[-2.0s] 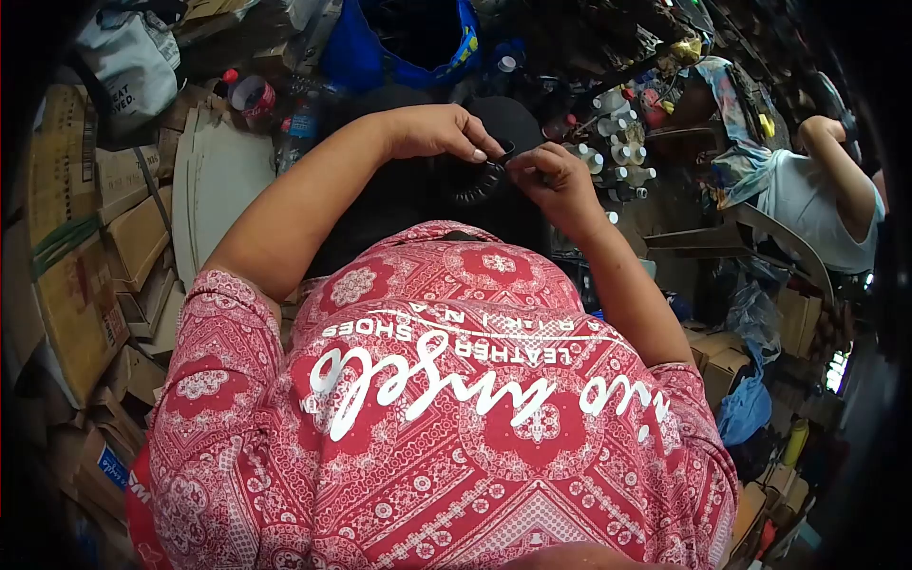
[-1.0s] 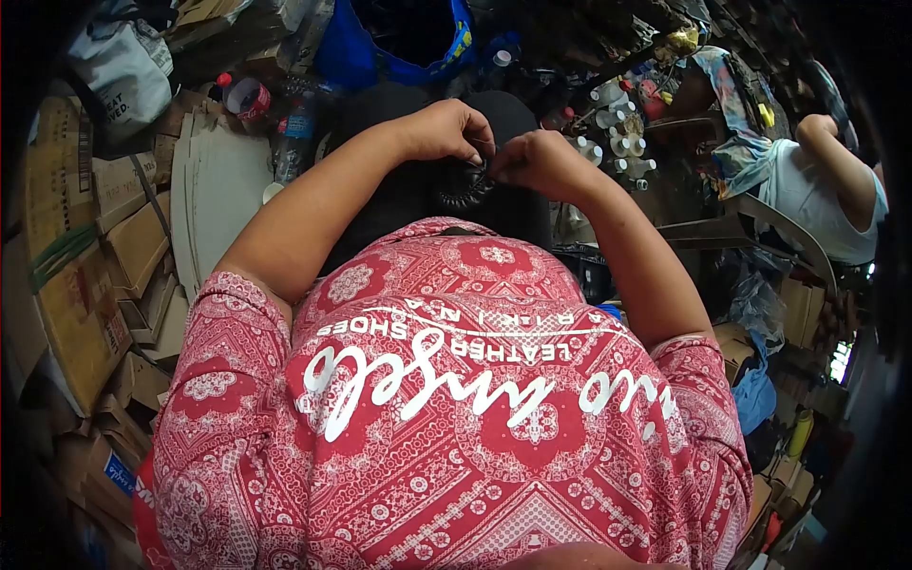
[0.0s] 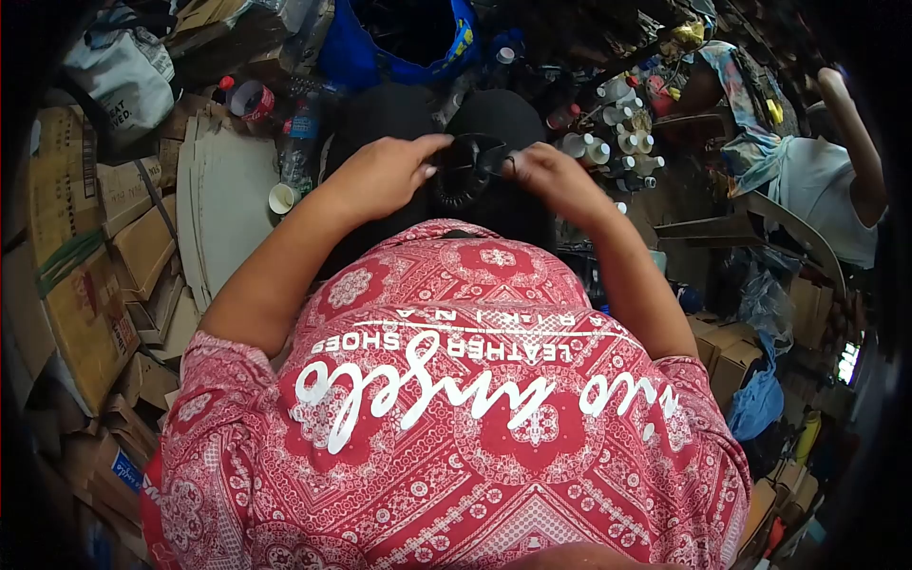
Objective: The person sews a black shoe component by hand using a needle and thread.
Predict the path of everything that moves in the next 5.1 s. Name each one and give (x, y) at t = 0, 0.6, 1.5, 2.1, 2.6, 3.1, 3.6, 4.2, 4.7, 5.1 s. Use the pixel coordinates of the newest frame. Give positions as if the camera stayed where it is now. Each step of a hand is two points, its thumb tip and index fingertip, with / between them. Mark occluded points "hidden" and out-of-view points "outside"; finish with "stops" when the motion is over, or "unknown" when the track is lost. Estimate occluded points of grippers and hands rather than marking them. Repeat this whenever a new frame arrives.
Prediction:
sewing needle with black thread: (504, 160) (501, 161) (490, 145) (483, 135) (507, 179) (495, 161) stops
left hand: (433, 171)/(439, 158) (379, 70)/(370, 108) (447, 207)/(460, 179) (423, 145)/(428, 134) (486, 156)/(495, 143) (483, 147)/(492, 143) (477, 147)/(494, 146) (480, 146)/(495, 146) stops
right hand: (506, 169)/(510, 174) (591, 125)/(588, 171) (490, 153)/(510, 130) (484, 158)/(500, 164) (519, 190)/(522, 196) (519, 176)/(508, 161) (517, 169)/(511, 160) (512, 173)/(506, 164) (517, 174)/(506, 164) (522, 168)/(511, 156)

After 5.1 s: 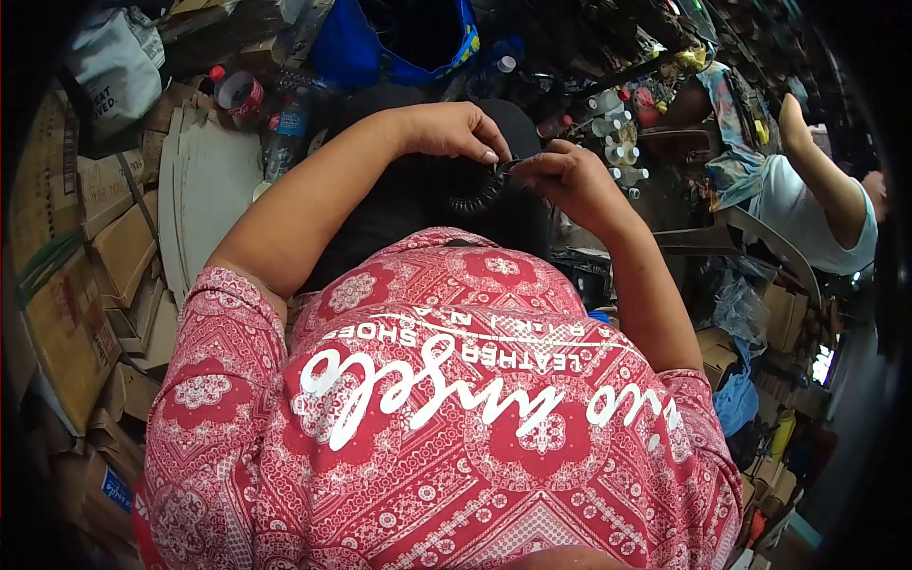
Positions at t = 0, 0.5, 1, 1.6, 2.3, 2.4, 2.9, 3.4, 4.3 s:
left hand: (495, 165)/(502, 166) (492, 165)/(501, 166) (484, 169)/(498, 171) (493, 172)/(510, 170) (446, 166)/(470, 154) (443, 175)/(459, 165) (455, 170)/(474, 164) (455, 168)/(475, 165) (457, 179)/(473, 166)
right hand: (530, 185)/(520, 172) (526, 199)/(515, 184) (516, 196)/(510, 186) (528, 195)/(514, 181) (521, 202)/(509, 186) (521, 203)/(506, 184) (525, 195)/(507, 180) (525, 188)/(507, 178) (511, 192)/(500, 175)

